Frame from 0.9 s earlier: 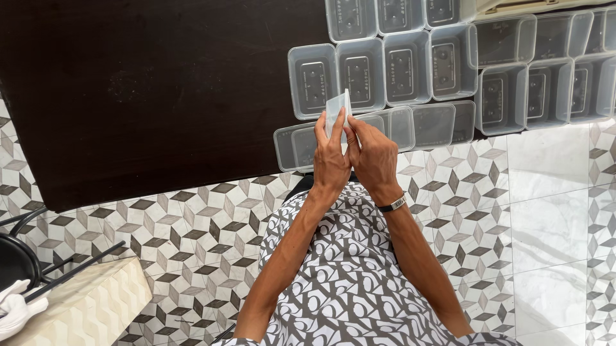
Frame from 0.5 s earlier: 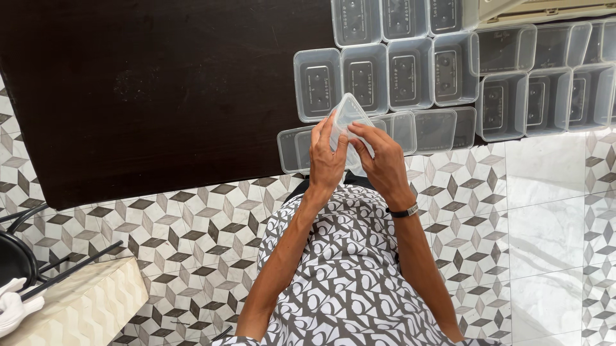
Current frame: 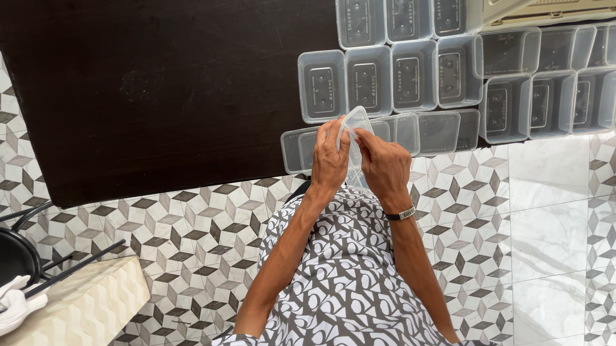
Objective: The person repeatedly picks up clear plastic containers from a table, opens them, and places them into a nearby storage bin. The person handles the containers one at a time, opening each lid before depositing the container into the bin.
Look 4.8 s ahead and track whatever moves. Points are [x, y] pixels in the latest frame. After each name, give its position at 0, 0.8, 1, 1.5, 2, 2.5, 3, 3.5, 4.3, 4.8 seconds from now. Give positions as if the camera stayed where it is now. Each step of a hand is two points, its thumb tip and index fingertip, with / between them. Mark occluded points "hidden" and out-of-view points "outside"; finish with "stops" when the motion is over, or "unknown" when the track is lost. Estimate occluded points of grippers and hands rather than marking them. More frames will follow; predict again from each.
clear rectangular plastic container: [351, 152] [362, 144] [362, 145] [364, 149] [362, 155] [382, 160] [359, 160] [279, 119] [294, 100] [289, 99]
clear rectangular plastic lid: [359, 142] [369, 132] [367, 135] [368, 143] [367, 148] [393, 144] [389, 129] [388, 131] [344, 139] [315, 139]
left hand: [347, 130]/[343, 116] [334, 132]/[324, 107] [332, 132]/[324, 109] [328, 133]/[329, 120] [327, 140]/[326, 126] [341, 148]/[338, 134] [336, 151]/[332, 134] [240, 133]/[235, 120] [251, 105]/[250, 92] [247, 105]/[247, 92]
right hand: [356, 138]/[356, 129] [353, 158]/[347, 147] [359, 162]/[362, 146] [405, 145]/[409, 137] [367, 171]/[370, 158] [391, 156]/[395, 142] [411, 139]/[406, 135] [390, 153]/[404, 152] [341, 160]/[345, 161] [348, 159]/[343, 160]

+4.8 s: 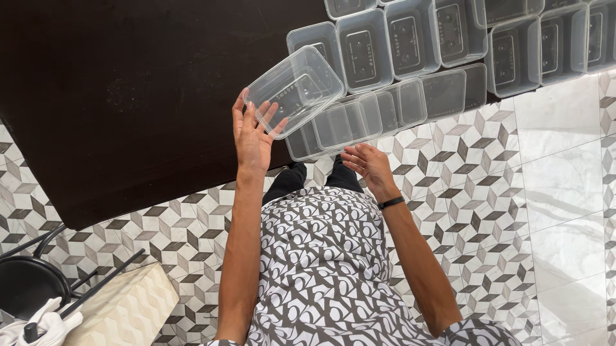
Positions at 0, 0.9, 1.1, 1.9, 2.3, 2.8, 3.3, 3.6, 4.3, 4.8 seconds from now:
clear rectangular plastic container: [295, 92] [283, 57] [277, 29] [275, 1] [277, 5] [274, 5] [273, 9] [278, 2] stops
left hand: [250, 105]/[247, 91] [250, 95]/[252, 95] [251, 74]/[248, 68] [259, 47]/[252, 35] [260, 50]/[254, 39] [261, 52]/[252, 38] [262, 52]/[247, 40] [269, 79]/[250, 63] [263, 81]/[250, 71] [270, 69]/[250, 55]
right hand: [360, 144]/[355, 145] [303, 82]/[309, 70] [301, 50]/[305, 36] [299, 12]/outside [301, 18]/[302, 6] [300, 22]/[302, 12] [297, 25]/[301, 17] [295, 31]/[301, 24] [299, 42]/[303, 35] [301, 46]/[304, 40]

